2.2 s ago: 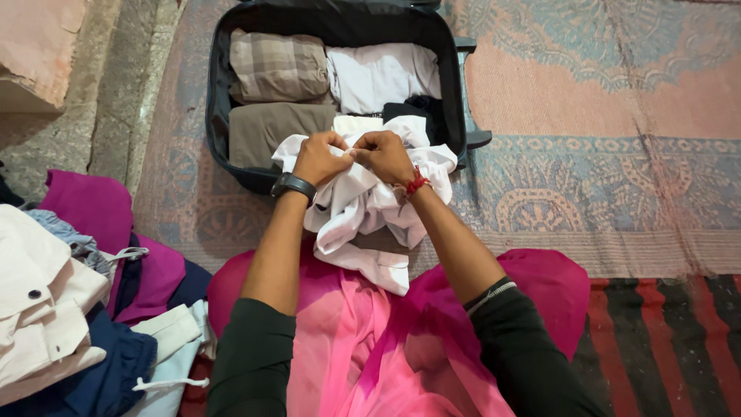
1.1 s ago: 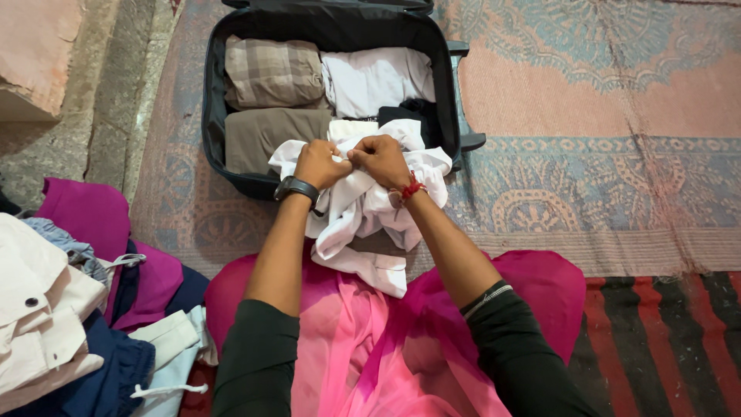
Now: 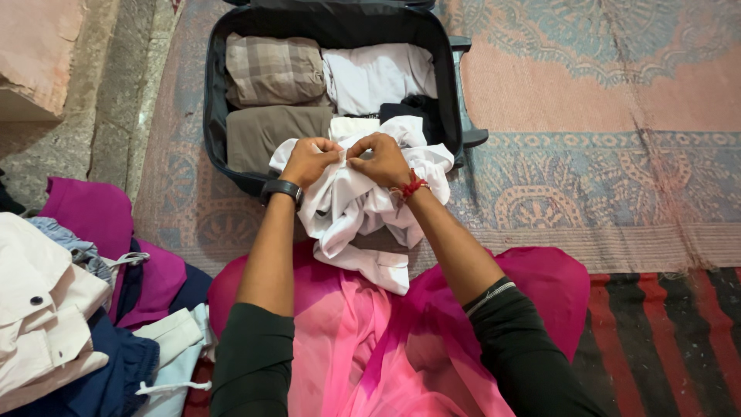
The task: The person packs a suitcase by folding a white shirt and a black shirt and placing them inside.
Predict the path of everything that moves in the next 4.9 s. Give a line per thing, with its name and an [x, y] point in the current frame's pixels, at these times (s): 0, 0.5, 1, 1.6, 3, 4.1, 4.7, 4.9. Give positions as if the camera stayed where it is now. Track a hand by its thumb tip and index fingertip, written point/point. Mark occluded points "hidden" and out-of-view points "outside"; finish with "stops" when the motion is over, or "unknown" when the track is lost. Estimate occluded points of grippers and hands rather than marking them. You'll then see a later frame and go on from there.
white button-up shirt: [361, 199] [361, 199] [361, 199] [362, 194] [360, 192] [362, 185] stops
left hand: [340, 155]/[341, 155] [340, 155]/[337, 153] [333, 147]/[330, 142] [327, 141]/[323, 135] [321, 138]/[315, 135] [351, 159]/[351, 153] [343, 150]/[347, 151] [337, 142]/[341, 150]
right hand: [352, 162]/[352, 158] [351, 161]/[352, 156] [357, 159]/[351, 158] [341, 197]/[336, 170] [371, 253]/[369, 242] [382, 179]/[379, 140] [340, 169]/[352, 147] [346, 158]/[349, 146]

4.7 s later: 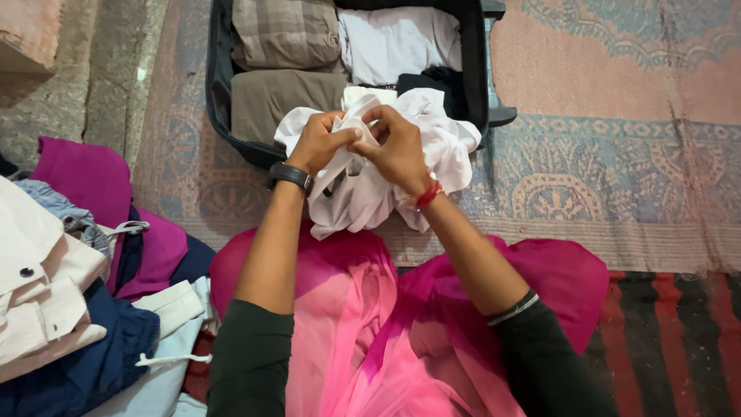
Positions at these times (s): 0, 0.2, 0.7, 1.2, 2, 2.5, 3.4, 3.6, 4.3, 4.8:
left hand: [356, 126]/[360, 128] [350, 117]/[353, 126] [350, 120]/[351, 122] [358, 135]/[356, 126] [351, 133]/[355, 105] [357, 135]/[350, 126] [356, 131]/[351, 128] [356, 130]/[351, 128] [357, 133]/[347, 133] [355, 126]/[351, 117]
right hand: [353, 147]/[366, 124] [359, 136]/[363, 123] [359, 137]/[361, 138] [370, 132]/[379, 138] [362, 133]/[364, 131] [362, 134]/[365, 135] [363, 127]/[370, 128] stops

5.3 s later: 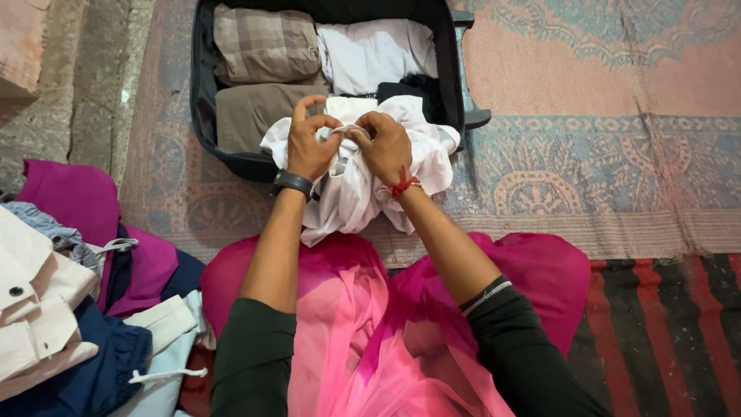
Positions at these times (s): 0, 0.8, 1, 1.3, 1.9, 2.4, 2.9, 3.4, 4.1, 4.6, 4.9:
white button-up shirt: [358, 170] [359, 171] [358, 171] [357, 171] [357, 172] [359, 171] [357, 169] [357, 168] [357, 173] [347, 182] [352, 177]
left hand: [341, 132]/[338, 126] [344, 137]/[335, 134] [343, 134]/[337, 128] [343, 136]/[338, 131] [345, 144]/[340, 137] [345, 139]/[336, 134] [342, 139]/[334, 134] [329, 126]/[321, 114] [325, 244]/[340, 231] [316, 155]/[286, 108] [356, 213]/[330, 147]
right hand: [348, 132]/[359, 130] [350, 136]/[359, 131] [351, 136]/[360, 130] [355, 136]/[357, 130] [355, 138]/[356, 129] [347, 136]/[354, 136] [353, 134]/[357, 133] [335, 309]/[343, 308] [378, 221]/[378, 214] [369, 198]/[373, 166] [403, 166]/[407, 157]

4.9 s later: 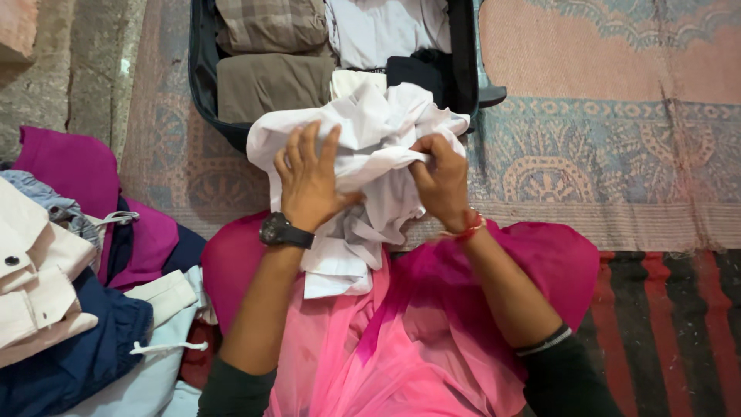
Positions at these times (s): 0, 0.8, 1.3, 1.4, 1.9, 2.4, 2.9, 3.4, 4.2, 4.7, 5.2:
white button-up shirt: [359, 168] [374, 228] [377, 227] [377, 227] [376, 225] [373, 210] [372, 212] [378, 209] [369, 202] [376, 228] [416, 179]
left hand: [362, 205]/[337, 136] [394, 195]/[369, 182] [373, 161]/[358, 179] [376, 164]/[364, 181] [383, 154]/[374, 149] [370, 97]/[370, 96] [372, 101]/[357, 99] [361, 101]/[358, 97] [333, 109]/[330, 106] [320, 169]/[312, 175] [312, 226]/[309, 216]
right hand: [412, 158]/[416, 149] [398, 189]/[410, 178] [400, 172]/[414, 152] [388, 180]/[401, 162] [391, 153]/[389, 148] [385, 88]/[384, 91] [384, 99]/[387, 98] [375, 111]/[379, 108] [393, 149]/[393, 141] [383, 214]/[387, 186] [494, 111]/[475, 99]

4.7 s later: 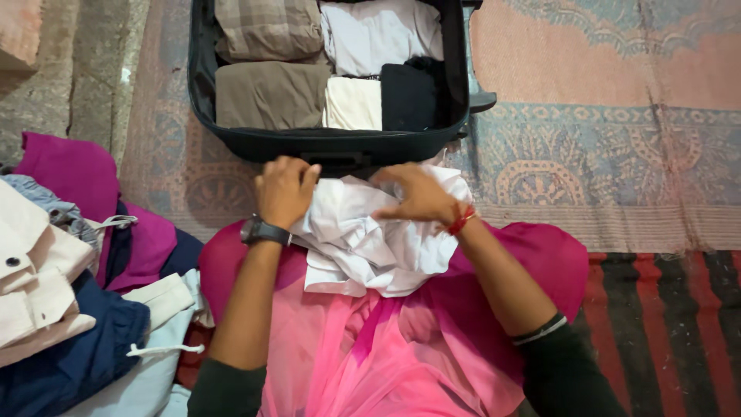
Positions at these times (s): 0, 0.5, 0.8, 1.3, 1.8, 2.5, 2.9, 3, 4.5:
white button-up shirt: [370, 229] [411, 182] [362, 177] [376, 198] [371, 186] [378, 184] [379, 184] [370, 181] [395, 159]
left hand: [315, 171]/[307, 177] [307, 228]/[304, 218] [239, 118]/[253, 121] [367, 133]/[359, 113] [334, 135]/[323, 133] [389, 183]/[357, 155] [351, 149]/[329, 136] [309, 105]/[297, 113] [389, 222]/[401, 142]
right hand: [378, 215]/[381, 188] [487, 114]/[468, 102] [471, 126]/[470, 126] [345, 180]/[346, 176] [374, 162]/[400, 124] [405, 166]/[420, 152] [435, 120]/[450, 125] [411, 140]/[439, 137] [410, 83]/[387, 88]

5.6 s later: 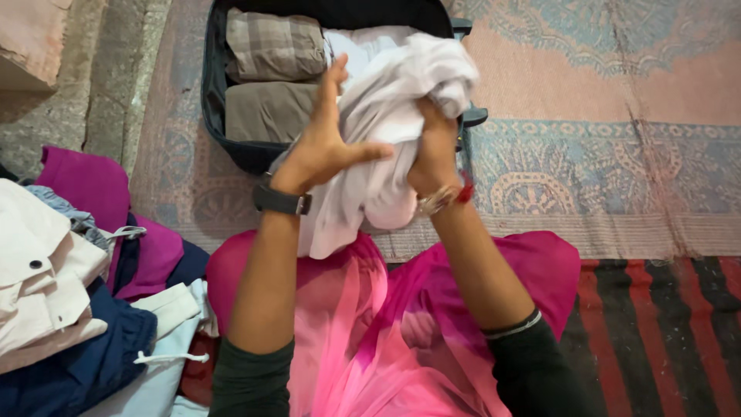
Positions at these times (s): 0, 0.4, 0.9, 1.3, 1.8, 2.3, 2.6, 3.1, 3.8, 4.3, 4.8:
white button-up shirt: [380, 133] [334, 144] [249, 190] [178, 229] [75, 285] stops
black shirt: [395, 103] [395, 103] [395, 103] [395, 103] [395, 103] [395, 103] [395, 103] [413, 98] [385, 99] [347, 145] [347, 140]
left hand: [388, 153]/[341, 59] [344, 162]/[292, 112] unknown
right hand: [410, 86]/[403, 77] [380, 106]/[376, 111] [371, 177]/[380, 147] [368, 181]/[378, 149] [376, 180]/[383, 146] [376, 179]/[385, 152] [371, 170]/[389, 158] [393, 159]/[394, 156] [387, 165]/[395, 114] [433, 148]/[438, 141] [383, 162]/[388, 138]

